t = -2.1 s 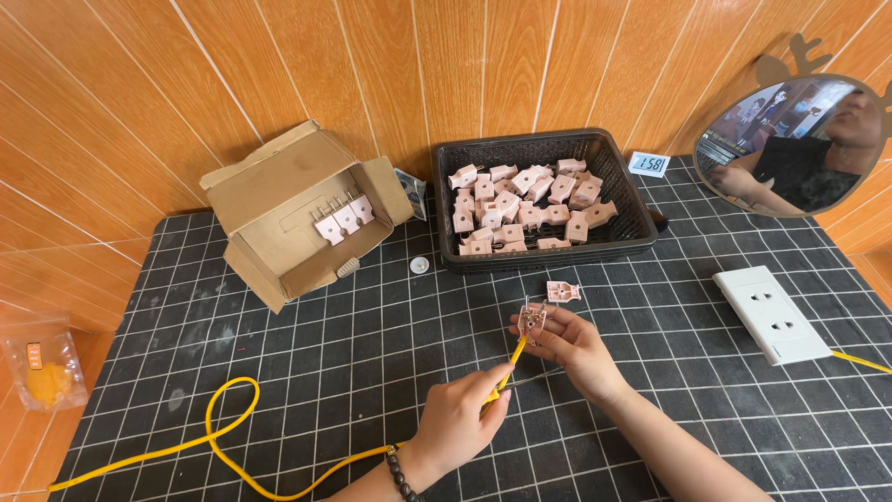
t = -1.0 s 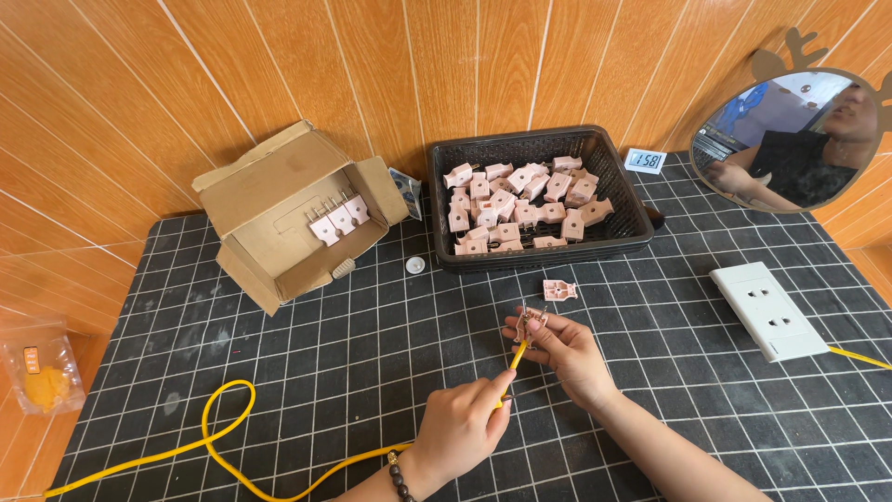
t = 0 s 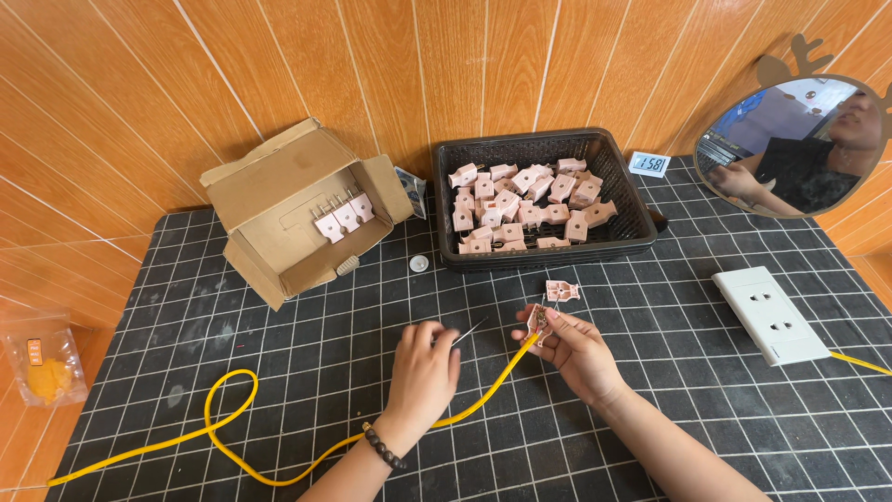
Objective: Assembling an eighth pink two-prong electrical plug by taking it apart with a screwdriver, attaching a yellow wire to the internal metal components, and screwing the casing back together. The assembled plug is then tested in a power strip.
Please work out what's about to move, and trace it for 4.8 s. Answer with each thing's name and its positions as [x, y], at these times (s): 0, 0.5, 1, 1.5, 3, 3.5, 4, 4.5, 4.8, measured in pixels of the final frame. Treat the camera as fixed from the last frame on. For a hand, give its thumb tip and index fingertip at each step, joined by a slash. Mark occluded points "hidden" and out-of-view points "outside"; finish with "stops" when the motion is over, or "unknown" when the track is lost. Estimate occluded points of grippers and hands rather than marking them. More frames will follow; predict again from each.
yellow-handled screwdriver: [452, 343] [436, 354] stops
pink plug body with metal prongs: [539, 322] [513, 349] [509, 356] [511, 358] [491, 403] [493, 408] [494, 407] [502, 369] [510, 353]
yellow cable: [268, 481] [251, 500] stops
left hand: [456, 351]/[456, 334] [512, 384]/[517, 371] [504, 376]/[512, 385] [506, 378]/[512, 393] [485, 371]/[492, 385] [486, 375]/[495, 393] [489, 377]/[497, 391] [502, 398]/[514, 342] [503, 379]/[507, 335]
right hand: [550, 314]/[527, 318] [523, 346]/[505, 348] [513, 356]/[497, 355] [514, 360]/[499, 349] [495, 402]/[481, 408] [494, 408]/[481, 410] [495, 410]/[483, 413] [502, 370]/[487, 366] [511, 354]/[499, 352]

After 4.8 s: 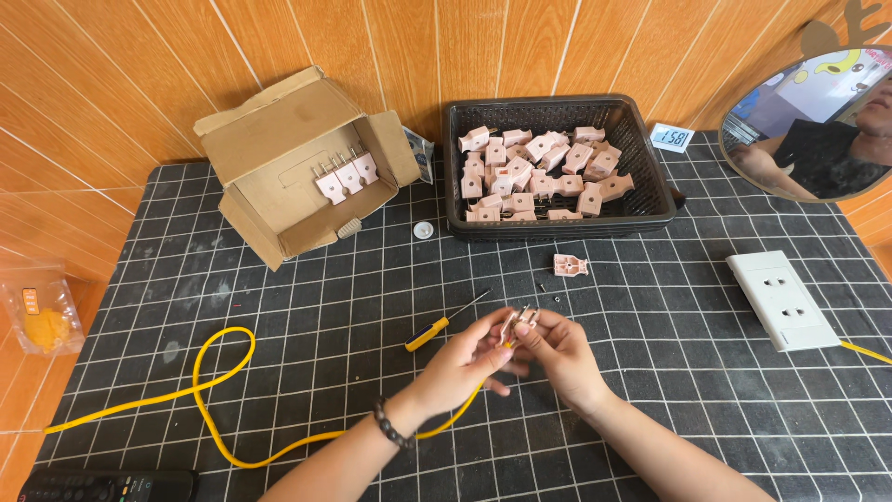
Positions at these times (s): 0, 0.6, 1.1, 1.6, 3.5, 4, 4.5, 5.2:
left hand: [509, 354]/[514, 310] [516, 349]/[503, 376] [516, 352]/[504, 381] [517, 353]/[514, 379] unknown

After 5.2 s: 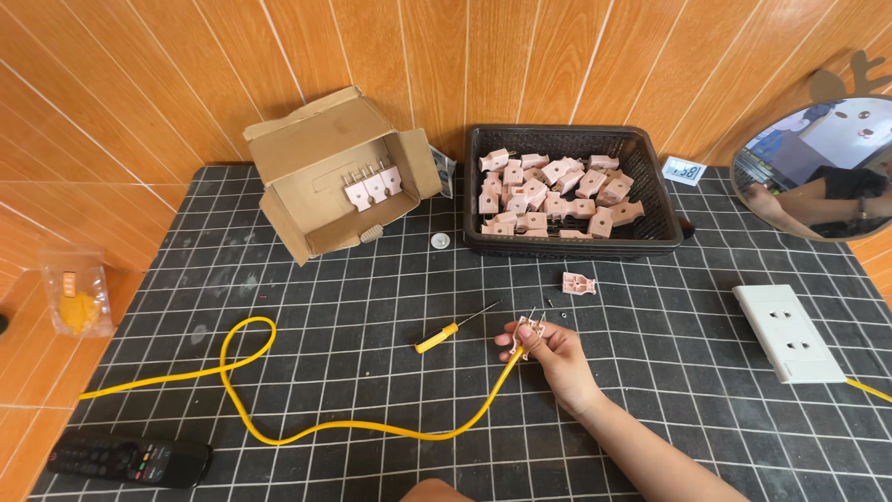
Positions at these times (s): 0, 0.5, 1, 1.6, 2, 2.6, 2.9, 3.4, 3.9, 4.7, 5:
pink plug cover: [577, 283] [577, 283] [577, 283] [577, 283] [599, 285] [607, 298] [613, 306] [538, 316] [529, 322] [522, 329] [525, 334]
left hand: [681, 395]/[679, 384] [566, 299]/[572, 294] [527, 327]/[536, 313] [529, 302]/[534, 302] [593, 289]/[597, 287] [616, 301]/[613, 300] [616, 312]/[623, 299] [527, 323]/[538, 314] [522, 348]/[543, 343] [518, 358]/[533, 338] [518, 360]/[534, 342]
right hand: [521, 330]/[505, 331] [519, 325]/[506, 330] [510, 327]/[503, 344] [507, 327]/[501, 342] [500, 334]/[494, 347] [499, 336]/[501, 362] [507, 338]/[511, 348] [511, 327]/[509, 344] [512, 325]/[513, 343] [515, 348]/[500, 329] [506, 349]/[502, 334]

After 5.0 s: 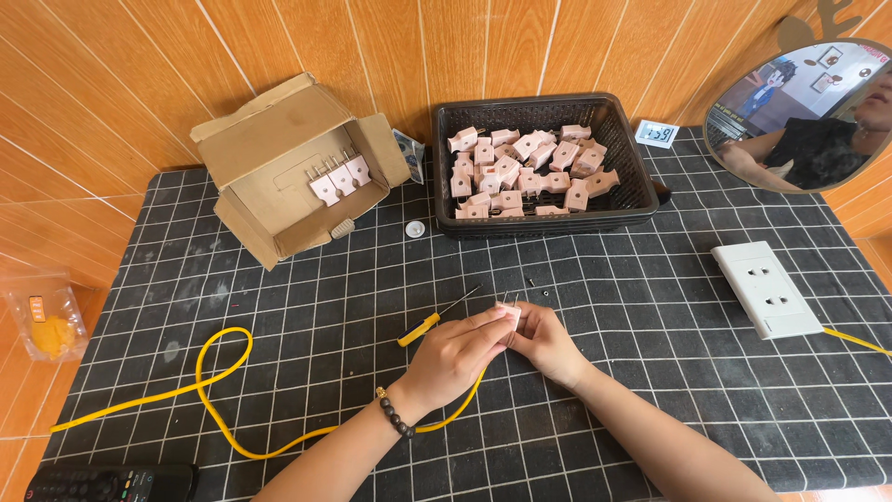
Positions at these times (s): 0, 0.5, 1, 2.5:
pink plug body with metal prongs: [507, 322] [495, 335] [476, 318] [479, 311]
pink plug cover: [509, 315] [495, 332] [476, 316] [478, 311]
small dark screw: [531, 282] [531, 282] [534, 280] [479, 321]
left hand: [503, 343]/[517, 324] [500, 339]/[499, 316] [482, 301]/[481, 306] [485, 301]/[483, 303]
right hand: [492, 332]/[487, 317] [482, 353]/[486, 342] [538, 284]/[535, 275] [481, 328]/[487, 319]

